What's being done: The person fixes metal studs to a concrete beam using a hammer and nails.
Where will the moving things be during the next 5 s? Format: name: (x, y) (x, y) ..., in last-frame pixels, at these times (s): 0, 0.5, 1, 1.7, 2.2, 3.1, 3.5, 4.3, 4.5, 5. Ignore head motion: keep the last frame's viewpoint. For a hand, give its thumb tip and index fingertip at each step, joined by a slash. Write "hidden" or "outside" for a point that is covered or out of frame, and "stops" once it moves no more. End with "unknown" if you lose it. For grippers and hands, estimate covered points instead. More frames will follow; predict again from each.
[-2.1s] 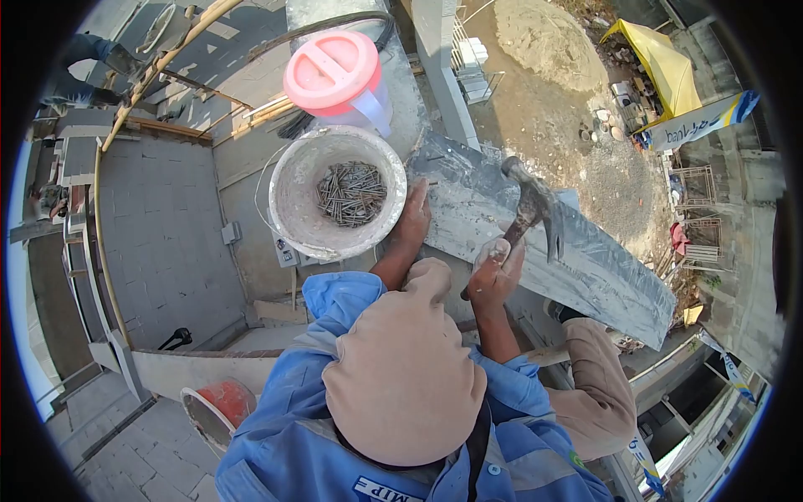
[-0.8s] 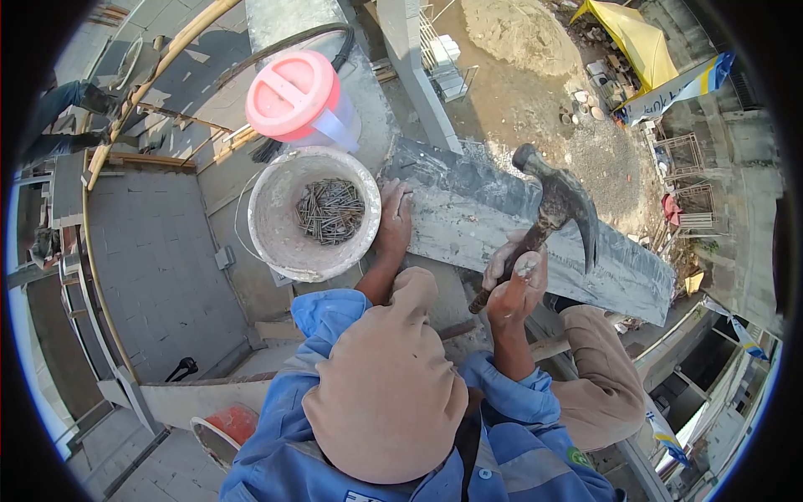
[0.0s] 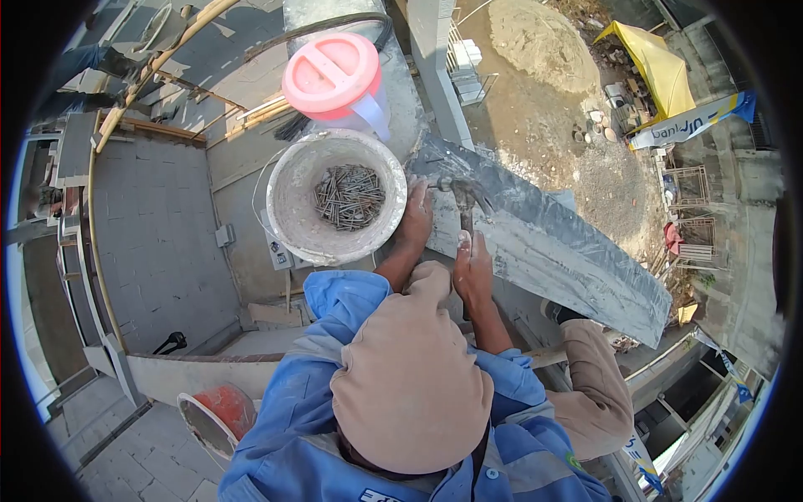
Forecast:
claw hammer: (465, 216) (463, 216) (463, 221) (512, 222) (524, 219) (467, 215) (547, 279) (551, 296) (553, 295) (566, 301)
long gray board: (542, 241) (542, 241) (542, 241) (542, 241) (542, 241) (542, 241) (556, 243) (561, 249) (564, 247) (567, 254)
left hand: (429, 192)/(423, 182) (429, 192)/(427, 180) (430, 191)/(426, 178) (432, 191)/(431, 179) (430, 189)/(428, 175) (430, 189)/(431, 174) (435, 197)/(418, 168) (447, 197)/(406, 161) (450, 196)/(404, 160) (449, 195)/(421, 175)
right hand: (465, 240)/(466, 238) (458, 238)/(466, 241) (460, 239)/(462, 243) (499, 240)/(494, 242) (497, 235)/(494, 239) (467, 233)/(467, 241) (533, 285)/(525, 294) (549, 283)/(541, 291) (544, 279)/(539, 283) (558, 284)/(556, 283)

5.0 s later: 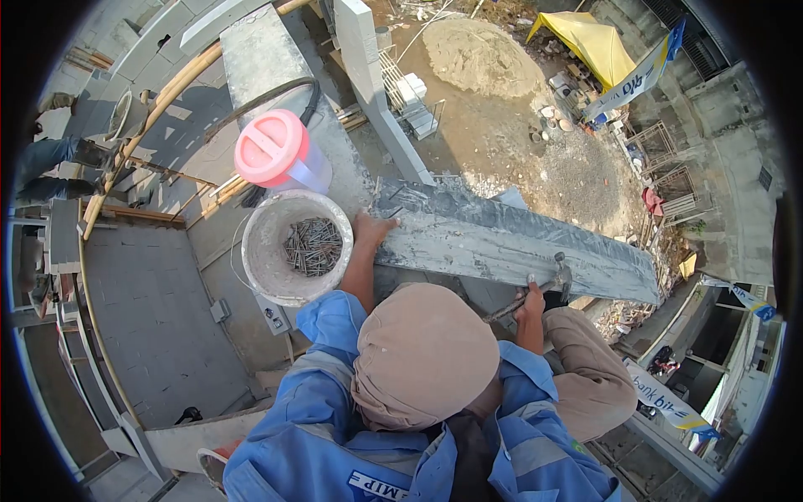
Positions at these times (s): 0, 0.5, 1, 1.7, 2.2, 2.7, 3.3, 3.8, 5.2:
claw hammer: (542, 290) (542, 288) (599, 297) (720, 374) (694, 385) (591, 365) (582, 374) (577, 384) (545, 388)
long gray board: (522, 245) (525, 244) (589, 232) (739, 247) hidden hidden (740, 382) (740, 311) (713, 403)
left hand: (399, 223)/(372, 212) (398, 221)/(368, 212) (433, 201)/(418, 181) (526, 221)/(512, 171) unknown
right hand: (528, 277)/(528, 277) (530, 278)/(528, 276) (588, 283)/(586, 280) (707, 345)/(708, 337) (681, 369)/(690, 362) (601, 358)/(653, 362) (558, 383)/(579, 376) (572, 380)/(563, 381) (551, 377)/(540, 382)

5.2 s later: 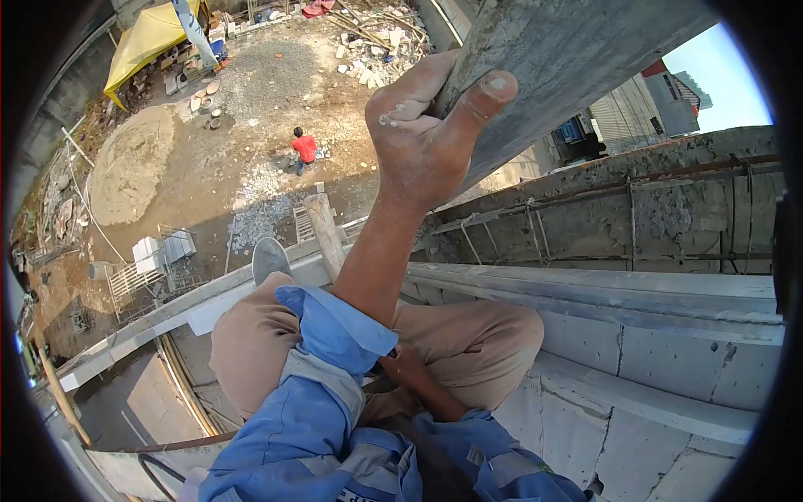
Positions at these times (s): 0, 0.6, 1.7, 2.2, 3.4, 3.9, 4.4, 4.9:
claw hammer: (390, 353) hidden (387, 345) (425, 343) (423, 347) (420, 341) (333, 258) (365, 225)
long gray board: (558, 69) (566, 67) (606, 110) (644, 113) (526, 120) (551, 116) (592, 125) (548, 166)
left hand: (514, 89)/(486, 65) (532, 95)/(498, 66) (586, 126)/(555, 90) (586, 154)/(559, 127) (464, 73)/(447, 53) (529, 82)/(503, 61) (573, 129)/(543, 98) (621, 189)/(606, 129)
right hand: (375, 352)/(384, 350) (377, 349)/(384, 342) (377, 347)/(388, 338) (412, 362)/(419, 346) (417, 366)/(426, 353) (417, 361)/(425, 349) (350, 282)/(356, 271) (372, 229)/(376, 224)

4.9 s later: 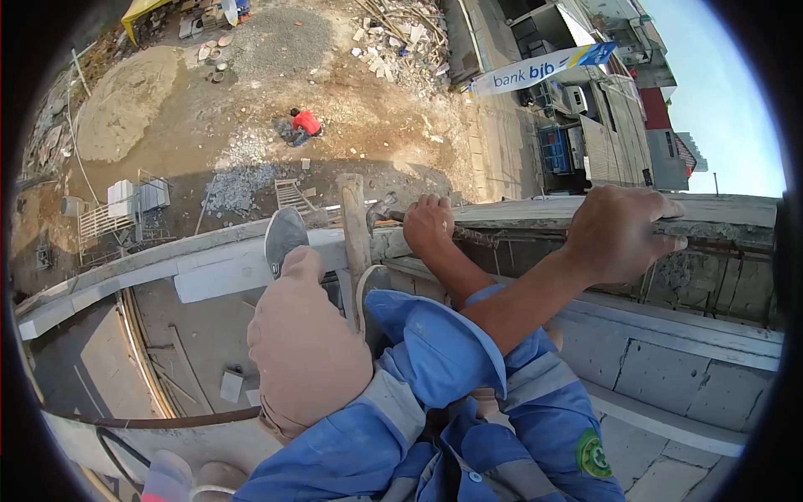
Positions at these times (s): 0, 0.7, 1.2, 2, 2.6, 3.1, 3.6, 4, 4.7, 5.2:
claw hammer: (399, 215) (416, 219) (426, 222) (436, 214) (423, 285) (409, 354) (414, 341) (436, 358) (682, 345) (474, 8)
long gray board: (615, 211) (650, 200) (624, 213) (598, 199) (634, 203) (635, 167) (647, 187) (650, 189) (639, 227) (595, 218)
left hand: (683, 249)/(687, 211) (662, 235)/(649, 200) (610, 238)/(609, 211) (623, 222)/(620, 190) (613, 225)/(609, 203) (605, 195)/(598, 178) (617, 211)/(612, 193) (610, 219)/(607, 199) (614, 248)/(604, 223) (625, 253)/(620, 232)
right hand: (406, 220)/(409, 216) (434, 228)/(435, 223) (447, 233)/(446, 229) (459, 223)/(459, 223) (357, 271)/(361, 247) (413, 375)/(415, 369) (413, 360)/(415, 359) (442, 384)/(441, 380) (637, 424)/(638, 366) (494, 29)/(510, 31)

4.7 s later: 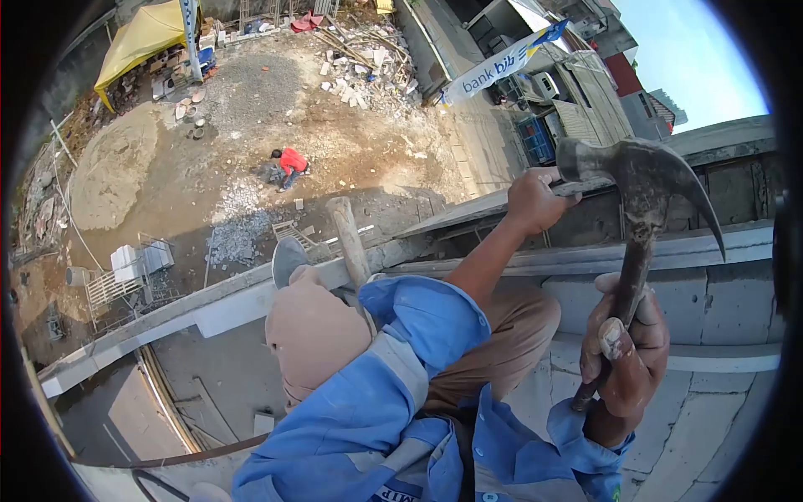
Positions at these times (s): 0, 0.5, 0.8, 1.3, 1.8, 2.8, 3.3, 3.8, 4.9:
claw hammer: (637, 245) (406, 30) (429, 130) (439, 172) (457, 185) (373, 150) (407, 239) (440, 352) (427, 353)
long gray board: (596, 176) (554, 180) (520, 188) (508, 193) (505, 186) (632, 192) (597, 163) (574, 164) (566, 175)
left hand: (577, 200)/(564, 182) (588, 202)/(580, 185) (582, 210)/(563, 194) (590, 217)/(570, 201) (542, 225)/(532, 197) (466, 226)/(468, 208) (463, 217)/(462, 203) (466, 214)/(462, 200) (460, 221)/(463, 200)
right hand: (617, 327)/(606, 280) (425, 43)/(440, 41) (437, 126)/(451, 121) (454, 172)/(470, 173) (475, 185)/(489, 187) (389, 172)/(386, 167) (440, 297)/(437, 276) (461, 388)/(464, 374) (446, 385)/(452, 371)

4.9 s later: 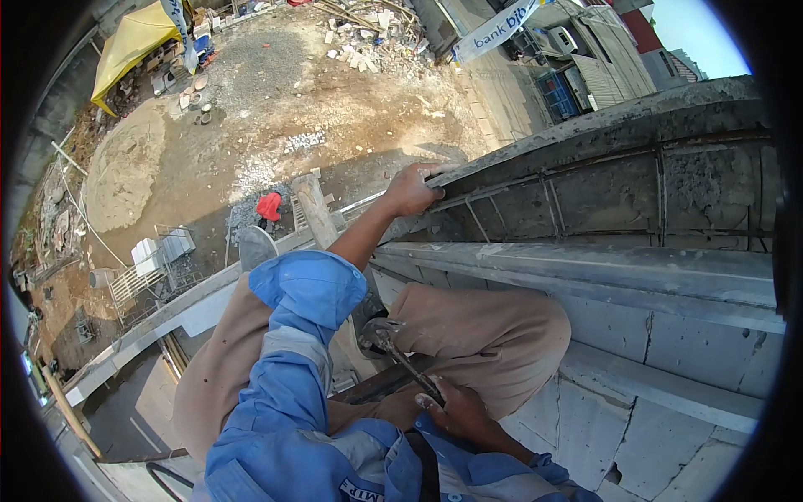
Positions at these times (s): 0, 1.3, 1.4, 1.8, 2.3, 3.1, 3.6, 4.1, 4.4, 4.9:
claw hammer: (403, 360) (399, 359) (397, 359) (391, 366) (410, 352) (411, 356) (411, 359) (326, 196) (350, 77) (410, 143)
long gray board: (583, 132) (595, 133) (592, 133) (591, 133) (615, 133) (692, 66) (693, 97) (681, 124) (581, 145) (564, 148)
left hand: (444, 196)/(449, 169) (440, 202)/(450, 173) (442, 202)/(453, 172) (444, 204)/(453, 175) (445, 202)/(454, 176) (449, 200)/(452, 185) (454, 198)/(450, 181) (464, 196)/(459, 180) (462, 198)/(455, 193) (476, 202)/(463, 190)
right hand: (421, 401)/(434, 380) (417, 406)/(436, 386) (417, 407)/(435, 387) (415, 412)/(433, 389) (416, 402)/(440, 379) (416, 401)/(425, 371) (427, 404)/(436, 378) (358, 294)/(369, 240) (365, 98)/(365, 68) (419, 150)/(426, 157)

